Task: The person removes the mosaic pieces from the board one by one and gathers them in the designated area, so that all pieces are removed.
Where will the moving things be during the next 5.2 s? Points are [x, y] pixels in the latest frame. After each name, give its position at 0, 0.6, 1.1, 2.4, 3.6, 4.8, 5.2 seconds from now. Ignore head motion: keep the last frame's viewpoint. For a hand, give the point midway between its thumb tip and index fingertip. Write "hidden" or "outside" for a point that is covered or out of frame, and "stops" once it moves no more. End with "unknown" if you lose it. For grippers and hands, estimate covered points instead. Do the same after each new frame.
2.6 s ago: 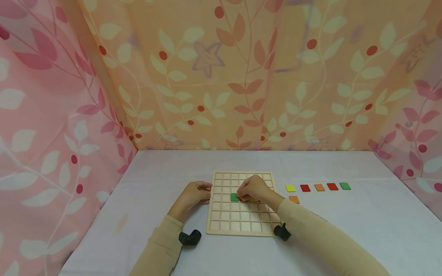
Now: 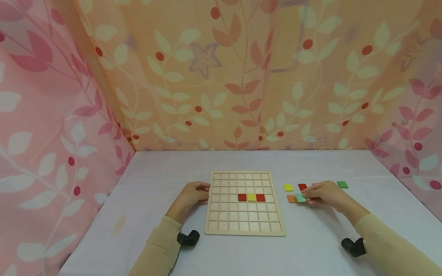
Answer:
right hand: [303, 196] [309, 195] [309, 196] [269, 191] [246, 196] stops

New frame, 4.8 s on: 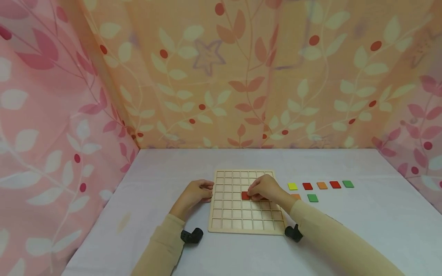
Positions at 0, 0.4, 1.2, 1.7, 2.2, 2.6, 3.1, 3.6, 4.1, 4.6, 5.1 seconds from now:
red square mosaic tile: [246, 195] [245, 195] [267, 193] [284, 194] [296, 196] [305, 195] [315, 195] [326, 197] stops
right hand: [247, 194] [246, 194] [269, 191] [285, 192] [297, 193] [308, 192] [318, 193] [327, 194] [330, 194] [330, 194] [331, 190]

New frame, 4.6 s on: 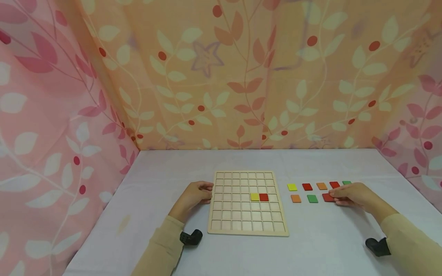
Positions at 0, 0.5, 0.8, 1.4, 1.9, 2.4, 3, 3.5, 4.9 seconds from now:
yellow square mosaic tile: [255, 197] [255, 197] [255, 197] [255, 197] [255, 197] [255, 197] [255, 197] [254, 197] [265, 194]
right hand: [330, 194] [330, 191] [313, 187] [284, 189] [268, 191] [259, 194] [257, 196] [256, 197] [266, 193]

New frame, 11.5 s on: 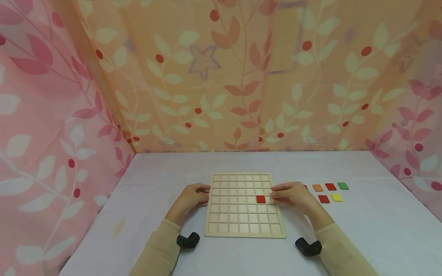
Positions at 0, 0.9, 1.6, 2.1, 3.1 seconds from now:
red square mosaic tile: [260, 199] [260, 199] [261, 199] [260, 199] [276, 194]
right hand: [271, 193] [263, 198] [262, 200] [263, 198] [276, 192]

